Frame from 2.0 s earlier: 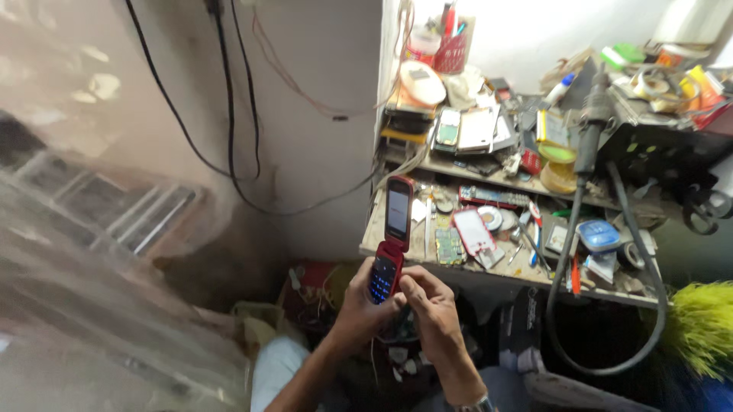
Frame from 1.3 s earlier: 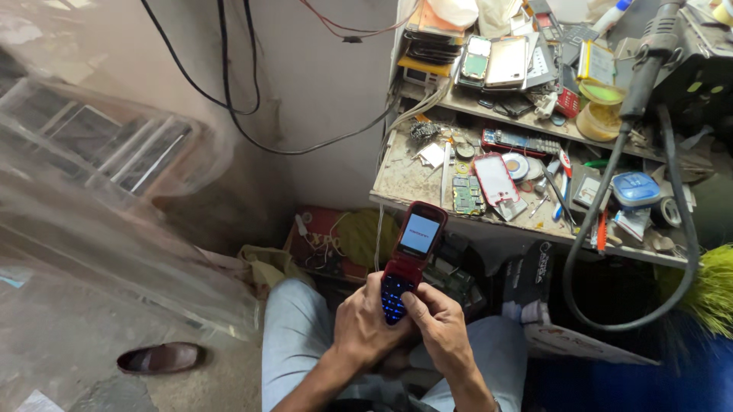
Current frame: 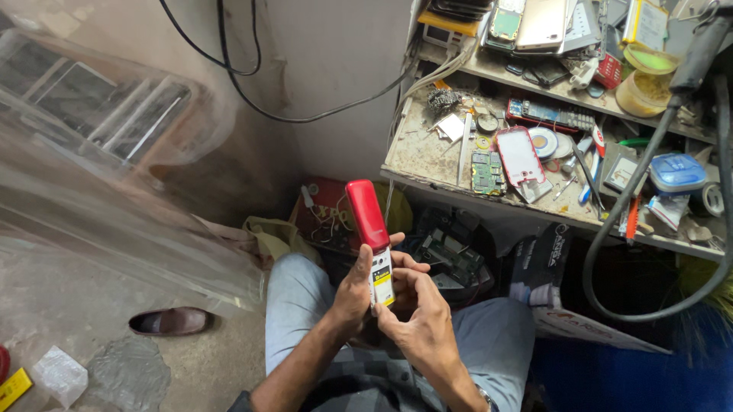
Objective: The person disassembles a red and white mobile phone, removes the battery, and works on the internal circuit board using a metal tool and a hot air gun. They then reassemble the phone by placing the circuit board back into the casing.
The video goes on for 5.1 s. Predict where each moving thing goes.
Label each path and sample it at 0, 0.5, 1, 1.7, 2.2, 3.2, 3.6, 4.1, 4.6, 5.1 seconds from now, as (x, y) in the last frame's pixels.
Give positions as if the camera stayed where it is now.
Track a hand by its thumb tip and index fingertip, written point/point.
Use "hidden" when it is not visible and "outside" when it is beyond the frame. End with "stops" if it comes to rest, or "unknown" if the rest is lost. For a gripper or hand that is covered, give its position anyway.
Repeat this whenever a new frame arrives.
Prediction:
red and white flip phone: (376, 244) (376, 239) (369, 242) (369, 248) (367, 244) (628, 185) (601, 164) (590, 159) stops
yellow and white phone battery: (383, 287) (394, 290) (480, 261) (571, 196) (571, 196) (571, 196) (571, 196) hidden hidden hidden
green circuit board: (487, 172) (487, 172) (487, 172) (487, 172) (487, 172) (487, 172) (488, 170) (452, 160) (438, 162) (437, 161)
left hand: (359, 247)/(400, 235) (364, 244)/(398, 235) (343, 225)/(399, 230) (340, 231)/(406, 235) (342, 240)/(396, 229) (470, 207)/(477, 156) (481, 200)/(492, 130) (473, 186)/(441, 103) (462, 190)/(420, 127) (438, 174)/(431, 135)
right hand: (376, 307)/(394, 274) (390, 306)/(399, 279) (493, 270)/(496, 250) (569, 206)/(578, 205) (378, 322)/(393, 283) (590, 234)/(613, 216) (578, 203)/(603, 193) (556, 191)/(596, 186) (534, 187)/(553, 177) (456, 143)/(471, 156)

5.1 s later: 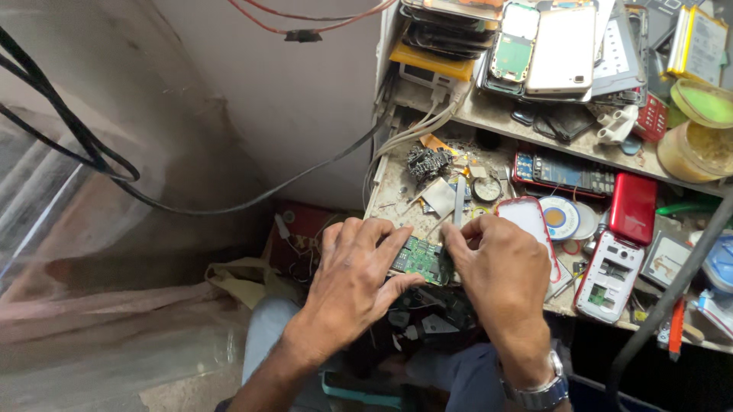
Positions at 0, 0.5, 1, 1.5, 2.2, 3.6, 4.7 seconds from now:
metal tweezers: (459, 206) (533, 202) (478, 252) (472, 254) (469, 262) (470, 263) (497, 305)
left hand: (421, 284)/(410, 229) (421, 265)/(410, 222) (410, 272)/(404, 219) stops
right hand: (445, 226)/(465, 238) (517, 229)/(521, 215) (462, 271)/(484, 247) (462, 277)/(484, 252) (460, 279)/(478, 258) (457, 280)/(480, 260) (491, 297)/(496, 281)

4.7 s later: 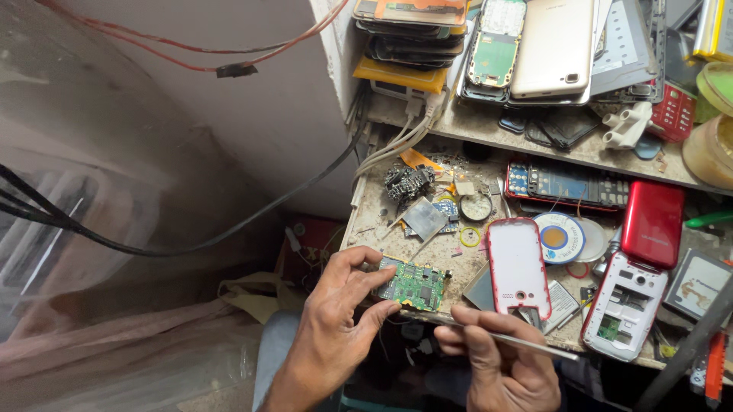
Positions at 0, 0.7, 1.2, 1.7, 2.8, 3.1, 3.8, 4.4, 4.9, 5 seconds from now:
metal tweezers: (495, 335) (481, 320) (494, 326) (489, 324) (489, 309) (444, 308) (499, 323) (493, 323) stops
right hand: (483, 329)/(490, 310) (460, 310)/(469, 302) (475, 313)/(482, 305) (469, 312)/(476, 304) (473, 316)/(466, 304) (429, 310)/(430, 299) (479, 311)/(473, 302) (480, 316)/(473, 302) (473, 314)/(468, 301) (472, 315)/(467, 302)

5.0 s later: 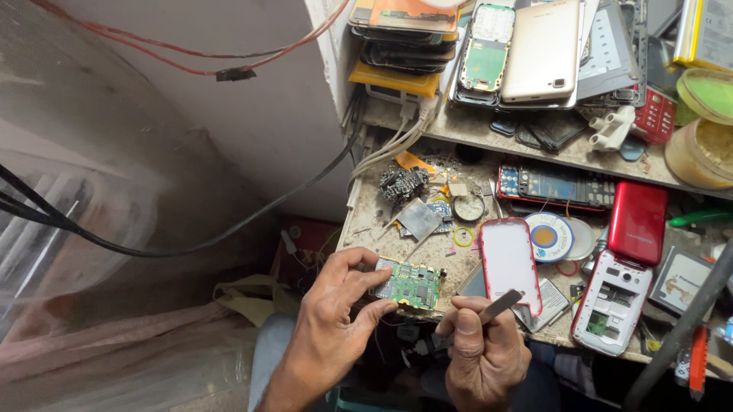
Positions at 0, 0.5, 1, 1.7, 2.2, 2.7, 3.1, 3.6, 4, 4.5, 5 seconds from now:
metal tweezers: (486, 315) (482, 315) (482, 314) (482, 315) (480, 315) (481, 314) (480, 315) (496, 328) (502, 320) (493, 311) (496, 311)
left hand: (390, 306)/(388, 270) (391, 306)/(390, 269) (391, 306)/(390, 269) (391, 307)/(389, 270) (390, 306)/(389, 269) (390, 306)/(389, 269) (392, 306)/(389, 269) (392, 309)/(356, 223) (394, 310)/(361, 226) (393, 308)/(375, 238) (394, 308)/(378, 242)
right hand: (465, 312)/(461, 300) (463, 313)/(457, 301) (462, 312)/(456, 301) (462, 313)/(456, 300) (462, 314)/(455, 301) (462, 313)/(456, 300) (461, 315)/(455, 300) (486, 322)/(478, 306) (475, 312)/(496, 300) (471, 312)/(492, 297) (472, 311)/(501, 294)

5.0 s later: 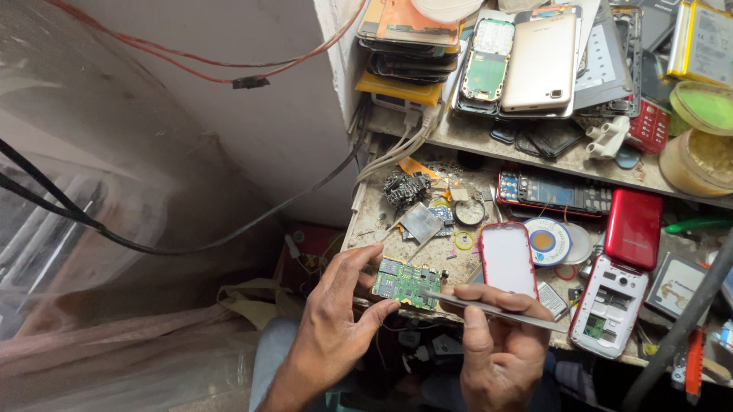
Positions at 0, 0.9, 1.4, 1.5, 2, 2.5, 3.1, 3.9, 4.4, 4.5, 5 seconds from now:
metal tweezers: (496, 312) (495, 311) (496, 311) (495, 311) (496, 314) (494, 312) (495, 314) (492, 315) (492, 351) (471, 378) outside
left hand: (396, 309)/(381, 243) (394, 306)/(390, 274) (394, 307)/(391, 273) (394, 307)/(391, 273) (396, 306)/(391, 275) (395, 306)/(390, 274) (395, 306)/(390, 274) (398, 314)/(392, 274) (400, 353)/(397, 318) (400, 398)/(404, 363) outside
right hand: (473, 312)/(501, 296) (480, 310)/(504, 294) (471, 312)/(505, 295) (472, 312)/(505, 295) (473, 311)/(505, 298) (471, 312)/(507, 298) (469, 313)/(504, 298) (468, 314)/(506, 300) (465, 350)/(501, 331) (448, 373)/(477, 349) outside/(428, 391)

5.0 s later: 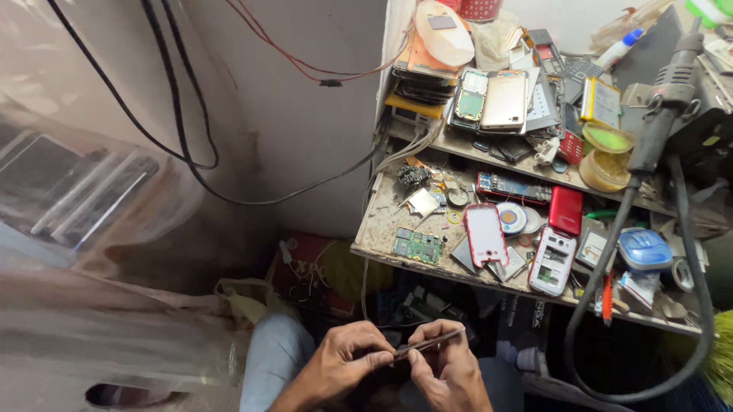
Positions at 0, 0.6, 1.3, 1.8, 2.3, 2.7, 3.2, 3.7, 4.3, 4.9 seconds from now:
metal tweezers: (421, 346) (417, 335) (416, 323) (365, 229) (385, 216) (391, 221) stops
left hand: (389, 359)/(390, 353) (401, 350)/(396, 328) (407, 337)/(408, 309) (391, 259)/(381, 241) (410, 235)/(400, 230) (415, 236)/(406, 230) (416, 240)/(408, 228) (416, 241)/(407, 230) (412, 249)/(407, 233) (409, 244)/(410, 233)
right hand: (414, 354)/(426, 331) (407, 341)/(418, 323) (411, 328)/(418, 312) (438, 324)/(448, 302) (442, 305)/(452, 282) (446, 282)/(457, 264) (452, 286)/(464, 266) (442, 272)/(448, 255) (399, 229)/(397, 218) (436, 222)/(437, 202)

